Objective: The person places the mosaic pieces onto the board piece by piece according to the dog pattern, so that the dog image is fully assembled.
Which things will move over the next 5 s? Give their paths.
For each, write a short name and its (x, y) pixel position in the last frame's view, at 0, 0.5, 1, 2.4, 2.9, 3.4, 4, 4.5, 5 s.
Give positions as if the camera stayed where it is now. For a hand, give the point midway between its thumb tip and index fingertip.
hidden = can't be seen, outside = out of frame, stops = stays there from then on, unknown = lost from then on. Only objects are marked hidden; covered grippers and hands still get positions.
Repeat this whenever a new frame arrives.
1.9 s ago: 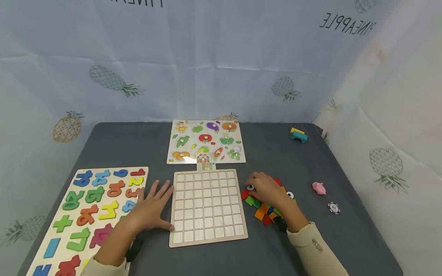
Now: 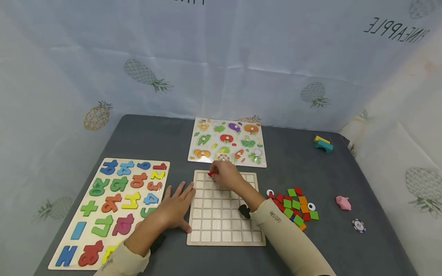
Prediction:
orange square tile: (285, 218) (285, 218) (285, 218) (285, 218) (285, 218) (285, 218) (285, 220) (262, 198) (218, 175)
right hand: (210, 176) (209, 174) (208, 175) (218, 180) (270, 195) (283, 200) (285, 222) (261, 202) (218, 175)

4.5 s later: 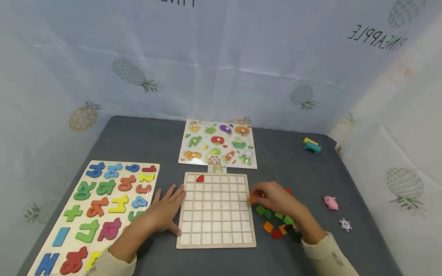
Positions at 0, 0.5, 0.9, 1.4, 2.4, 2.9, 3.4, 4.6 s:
orange square tile: (252, 199) (209, 176) stops
red quarter-circle tile: (270, 198) (270, 198) (270, 198) (270, 198) (271, 197) (223, 178) (217, 178) (216, 179)
right hand: (251, 202) (209, 177) (209, 178) (222, 180) (269, 197) (221, 179) (214, 179) (262, 199)

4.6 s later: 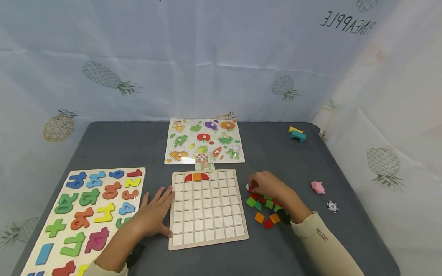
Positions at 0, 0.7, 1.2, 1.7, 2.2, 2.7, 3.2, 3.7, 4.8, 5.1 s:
red quarter-circle tile: (254, 196) (253, 197) (189, 186) (180, 186) stops
green square tile: (270, 184) (270, 184) (270, 184) (270, 184) (270, 184) (270, 184) (270, 185) (270, 185) (179, 195) (179, 197)
right hand: (251, 192) (254, 200) (188, 186) (177, 185) (177, 187) (184, 192) (249, 182) (270, 188) (177, 194) (176, 195)

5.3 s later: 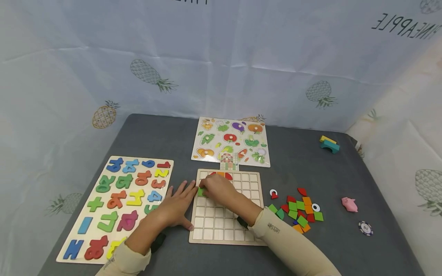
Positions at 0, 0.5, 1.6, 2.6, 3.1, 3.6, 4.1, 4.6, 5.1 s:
red quarter-circle tile: (303, 192) (303, 192) (298, 188) (201, 202) stops
right hand: (200, 192) (213, 195) (298, 192) (199, 204) (198, 204) (198, 203) (197, 206) (257, 189) (271, 197)

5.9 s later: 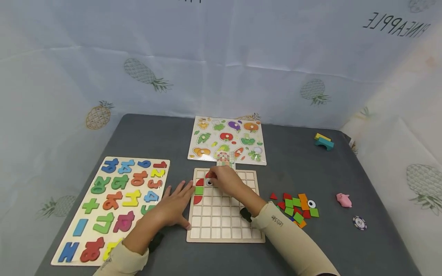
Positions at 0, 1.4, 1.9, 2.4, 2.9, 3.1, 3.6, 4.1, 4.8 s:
round eye tile: (311, 204) hidden (312, 204) (279, 183) (229, 183) stops
right hand: (208, 181) (302, 193) (311, 206) (278, 184) (227, 183) (225, 184) (226, 180) (264, 188) (224, 186)

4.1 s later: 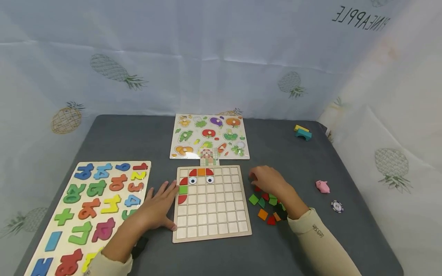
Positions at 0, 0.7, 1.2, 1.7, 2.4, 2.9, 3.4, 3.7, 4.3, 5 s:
small red triangle tile: (258, 189) (258, 189) (257, 188) (255, 187) (202, 180) stops
right hand: (249, 182) (209, 183) (246, 184) (256, 190) (199, 180) (197, 186) (198, 183) (210, 178) (266, 187) (265, 189)

